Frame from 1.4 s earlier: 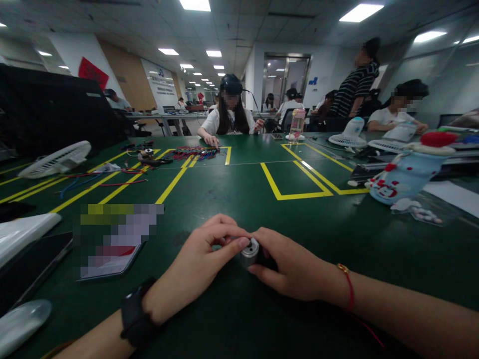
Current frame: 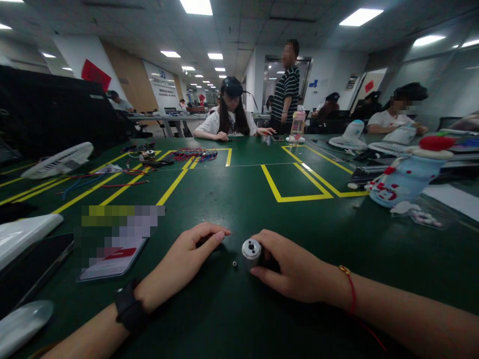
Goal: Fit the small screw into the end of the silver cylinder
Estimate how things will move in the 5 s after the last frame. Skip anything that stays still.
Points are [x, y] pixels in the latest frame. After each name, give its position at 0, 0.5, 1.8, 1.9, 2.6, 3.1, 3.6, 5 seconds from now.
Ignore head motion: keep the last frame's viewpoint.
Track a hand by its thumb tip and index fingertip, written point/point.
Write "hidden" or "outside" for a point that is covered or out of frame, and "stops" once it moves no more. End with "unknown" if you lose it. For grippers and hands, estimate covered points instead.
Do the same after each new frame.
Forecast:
small metal screw: [234, 263] [234, 263] [235, 262] [236, 257] [248, 239] [249, 245] stops
left hand: [226, 233]/[233, 235] [217, 230]/[226, 231] [235, 265]/[236, 262] [235, 258]/[238, 260] [241, 240]/[253, 240] [245, 245]/[258, 242] [231, 236]/[242, 237] [243, 242]/[256, 241]

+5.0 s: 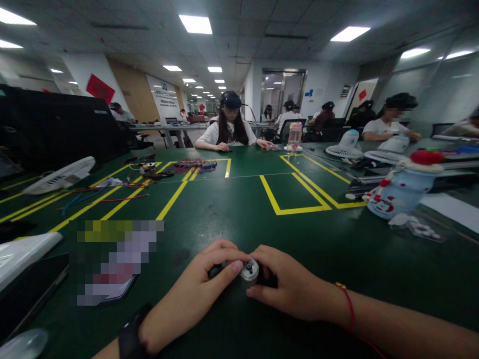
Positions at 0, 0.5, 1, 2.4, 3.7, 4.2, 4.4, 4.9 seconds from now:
small metal screw: [248, 265] [245, 259] [235, 281] [233, 287] [248, 263] [249, 267] stops
left hand: [241, 264]/[255, 262] [241, 256]/[248, 261] [235, 280]/[240, 283] [209, 272]/[225, 266] [241, 264]/[253, 261] [239, 270]/[256, 267] [234, 270]/[249, 273] [231, 257]/[240, 259]

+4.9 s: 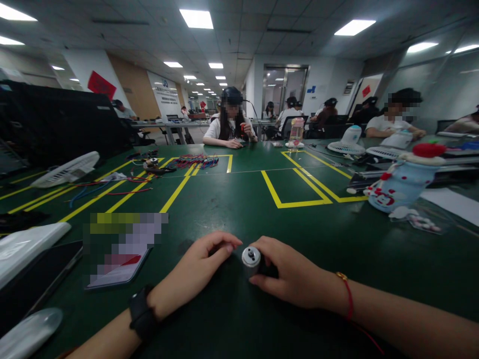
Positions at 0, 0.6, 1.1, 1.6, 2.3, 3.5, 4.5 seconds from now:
small metal screw: [251, 253] [251, 253] [252, 253] [248, 247] hidden [234, 270] [244, 246]
left hand: [234, 244]/[242, 247] [241, 247]/[249, 246] [249, 254]/[256, 256] [242, 246]/[250, 248] [237, 270]/[243, 274] [220, 247]/[229, 249] [239, 248]/[245, 248]

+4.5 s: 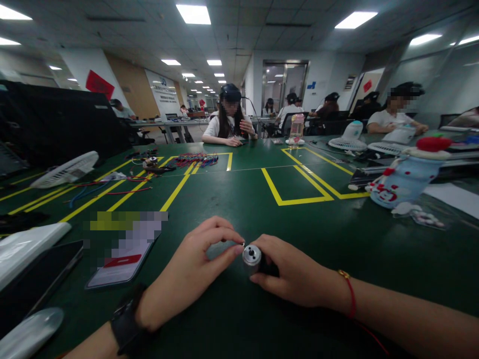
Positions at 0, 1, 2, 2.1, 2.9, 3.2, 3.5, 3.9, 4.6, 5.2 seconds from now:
small metal screw: [244, 244] [251, 251] [251, 251] [251, 251] [251, 251] [251, 251] [252, 250] [237, 248] [236, 267] [236, 269]
left hand: [239, 246]/[245, 246] [239, 249]/[252, 249] [224, 236]/[229, 238] [225, 238]/[229, 241] [231, 243]/[238, 243] [245, 250]/[254, 253] [247, 250]/[256, 253] [234, 248]/[240, 251] [235, 265]/[242, 263] [222, 258]/[229, 260]

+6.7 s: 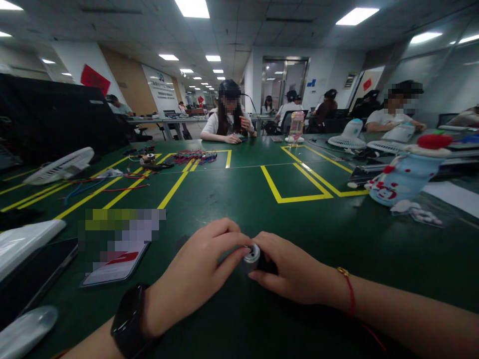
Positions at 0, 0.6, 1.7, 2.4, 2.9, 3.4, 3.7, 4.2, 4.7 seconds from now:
small metal screw: [250, 247] [250, 248] [250, 248] [249, 242] [235, 261] [235, 265] [235, 265] [235, 265] [236, 262]
left hand: [244, 249]/[254, 252] [234, 243]/[244, 244] [234, 240]/[224, 260] [245, 242]/[251, 244] [235, 259]/[240, 264] [233, 252]/[241, 256] [225, 237]/[231, 243] [221, 253]/[226, 256] [234, 262]/[235, 264]

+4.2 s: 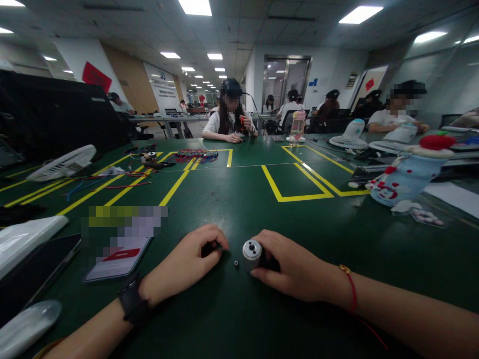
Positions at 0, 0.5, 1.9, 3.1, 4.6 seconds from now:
small metal screw: [236, 263] [237, 259] [252, 246] [252, 244] [237, 262]
left hand: [222, 250]/[227, 253] [235, 259]/[236, 262] [232, 237]/[235, 243] [248, 246]/[258, 240] [231, 244]/[237, 239]

